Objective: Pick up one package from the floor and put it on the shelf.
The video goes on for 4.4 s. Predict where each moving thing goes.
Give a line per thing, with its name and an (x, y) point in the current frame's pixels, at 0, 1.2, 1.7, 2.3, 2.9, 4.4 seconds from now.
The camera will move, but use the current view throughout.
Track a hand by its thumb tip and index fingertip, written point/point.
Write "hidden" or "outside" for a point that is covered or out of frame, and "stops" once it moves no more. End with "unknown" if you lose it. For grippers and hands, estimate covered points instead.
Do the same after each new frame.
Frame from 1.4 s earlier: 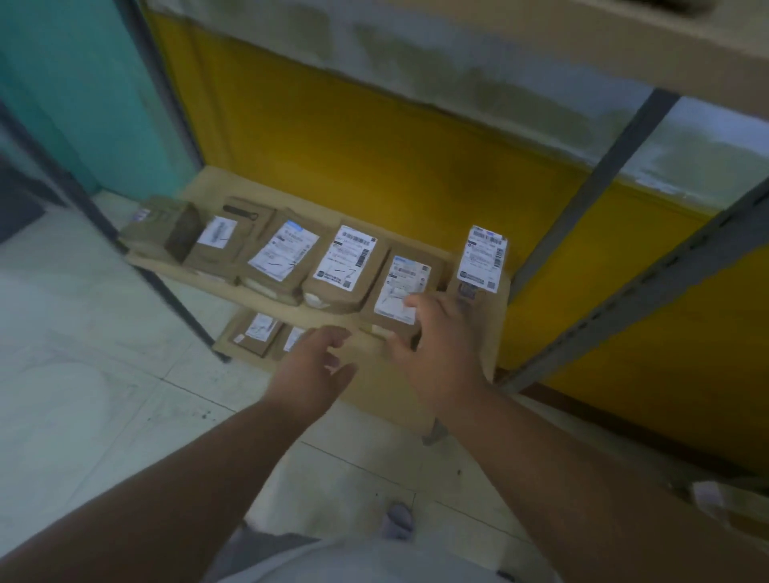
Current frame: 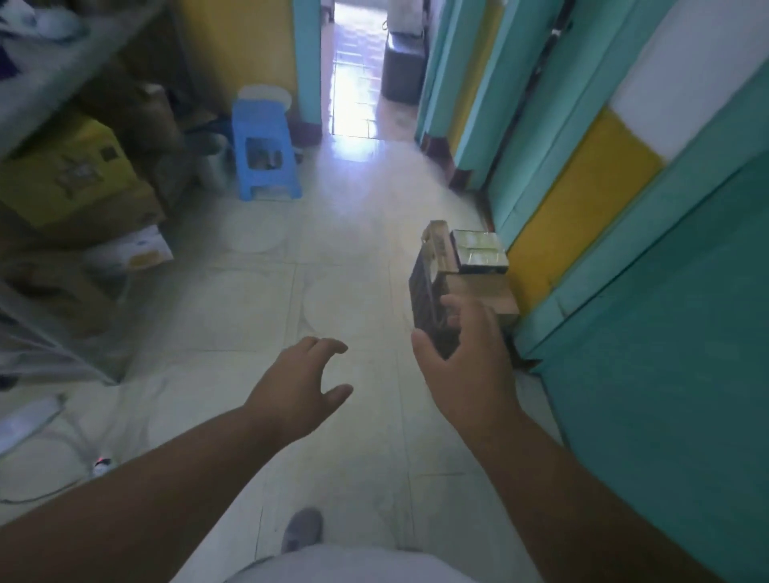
long narrow brown cardboard box: (437, 250) (437, 250) (437, 250) (440, 250) (444, 194) (505, 135)
left hand: (351, 386)/(345, 346) (454, 172)/(461, 171) (434, 216)/(438, 212) (433, 227)/(432, 228) (443, 166)/(437, 174) (502, 111)/(514, 108)
right hand: (413, 327)/(439, 295) (486, 148)/(500, 153) (453, 216)/(464, 222) (446, 256)/(455, 267) (458, 201)/(470, 211) (509, 130)/(532, 143)

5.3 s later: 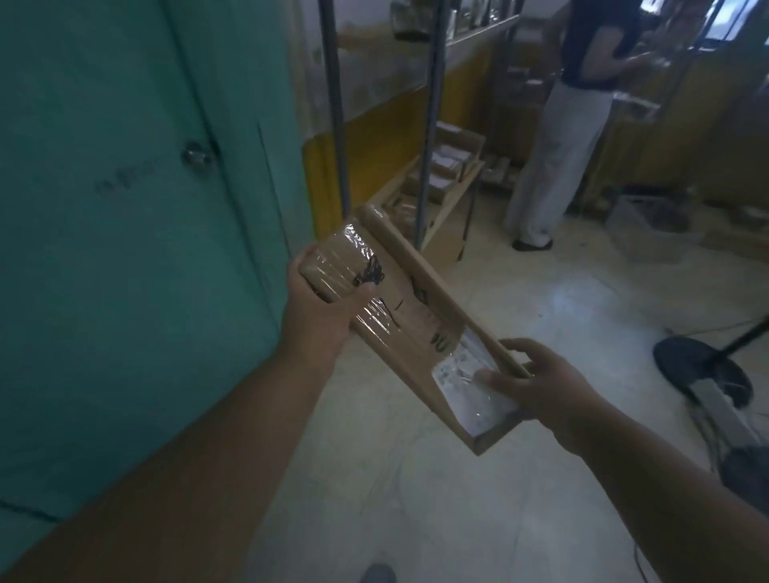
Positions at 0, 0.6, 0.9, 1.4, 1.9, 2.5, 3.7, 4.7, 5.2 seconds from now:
long narrow brown cardboard box: (415, 325) (594, 142) (579, 72) (602, 14) outside outside outside outside outside
small brown box with white top label: hidden (443, 10) (443, 10) (443, 10) (443, 10) (443, 10) outside outside outside
left hand: (374, 290)/(321, 247) (590, 133)/(564, 129) (577, 61)/(572, 53) outside outside (572, 5)/outside outside outside outside
right hand: (476, 373)/(489, 347) (633, 174)/(628, 173) (603, 98)/(595, 97) (618, 41)/(605, 47) (585, 5)/(573, 17) outside outside outside outside

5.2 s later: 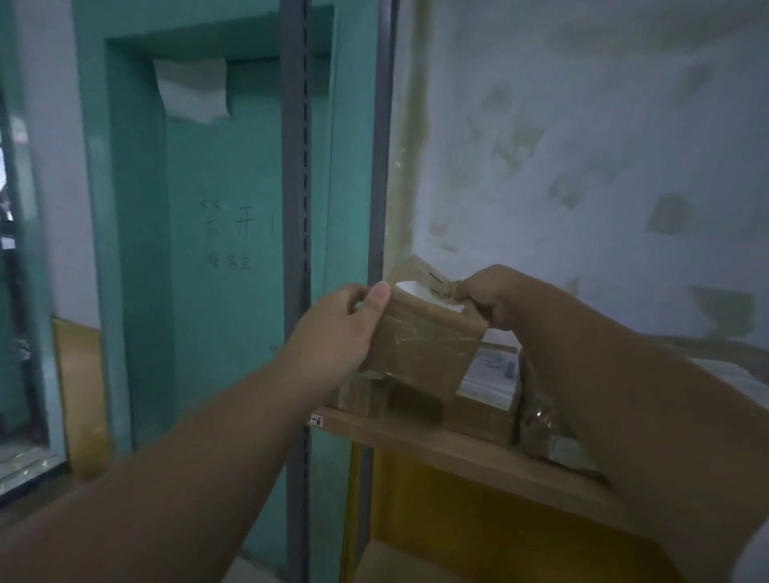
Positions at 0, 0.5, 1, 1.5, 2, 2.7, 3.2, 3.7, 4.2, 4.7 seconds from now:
long narrow brown cardboard box: (423, 331) (433, 351) (449, 360) (445, 382) (448, 378) (490, 361) stops
left hand: (383, 274)/(384, 287) (390, 313)/(394, 322) (422, 364)/(419, 320) (415, 384)/(413, 354) (426, 382)/(417, 349) (68, 474)/(62, 440) outside outside outside outside
right hand: (462, 300)/(459, 305) (476, 316)/(476, 321) (488, 323)/(489, 323) (482, 340)/(499, 348) (474, 339)/(498, 345) (33, 367)/(73, 349) outside outside outside (29, 458)/(44, 455)

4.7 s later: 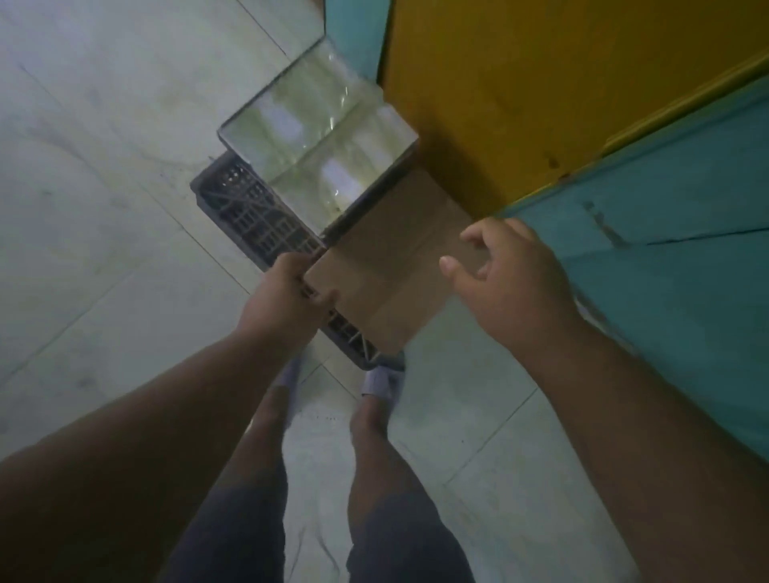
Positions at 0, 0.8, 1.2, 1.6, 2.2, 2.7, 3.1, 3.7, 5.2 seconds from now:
flat brown box with yellow tape: (394, 258) (392, 294) outside hidden hidden hidden hidden hidden outside
left hand: (339, 285)/(313, 258) (283, 300)/(275, 299) outside unknown
right hand: (444, 253)/(462, 230) (483, 266)/(519, 240) unknown

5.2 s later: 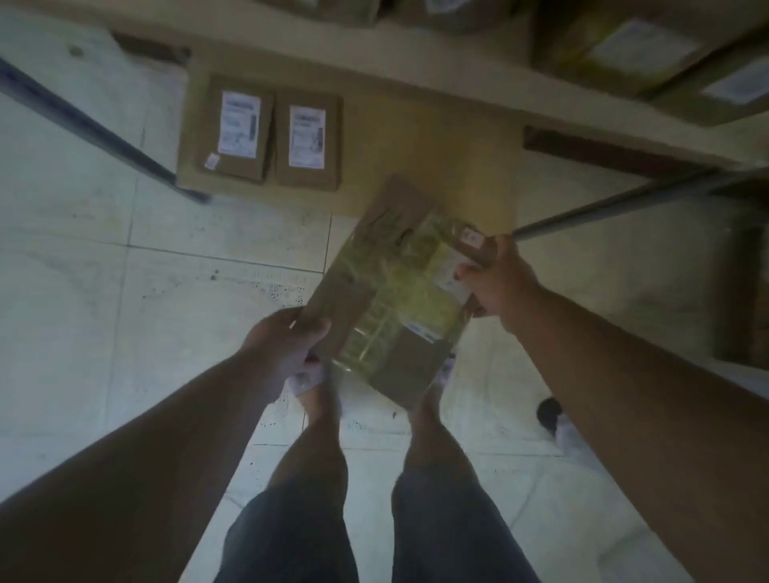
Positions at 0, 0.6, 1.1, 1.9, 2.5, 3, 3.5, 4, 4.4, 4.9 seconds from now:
flat brown box with yellow tape: (399, 292) (399, 197) (401, 144) stops
left hand: (333, 320)/(324, 315) (357, 226)/(348, 227) (363, 201)/(353, 184) outside unknown
right hand: (453, 267)/(478, 246) (434, 163)/(453, 141) (419, 161)/(429, 147) outside unknown

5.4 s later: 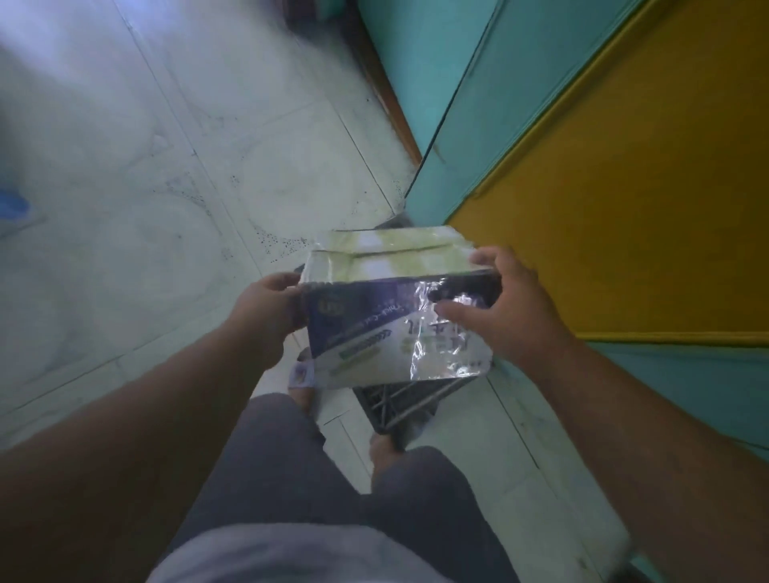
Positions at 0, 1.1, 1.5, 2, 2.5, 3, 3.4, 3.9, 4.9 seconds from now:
white and blue taped milk carton box: (396, 307) outside outside outside outside hidden outside outside outside
left hand: (306, 300)/(316, 286) outside outside outside outside unknown
right hand: (431, 304)/(464, 256) outside unknown

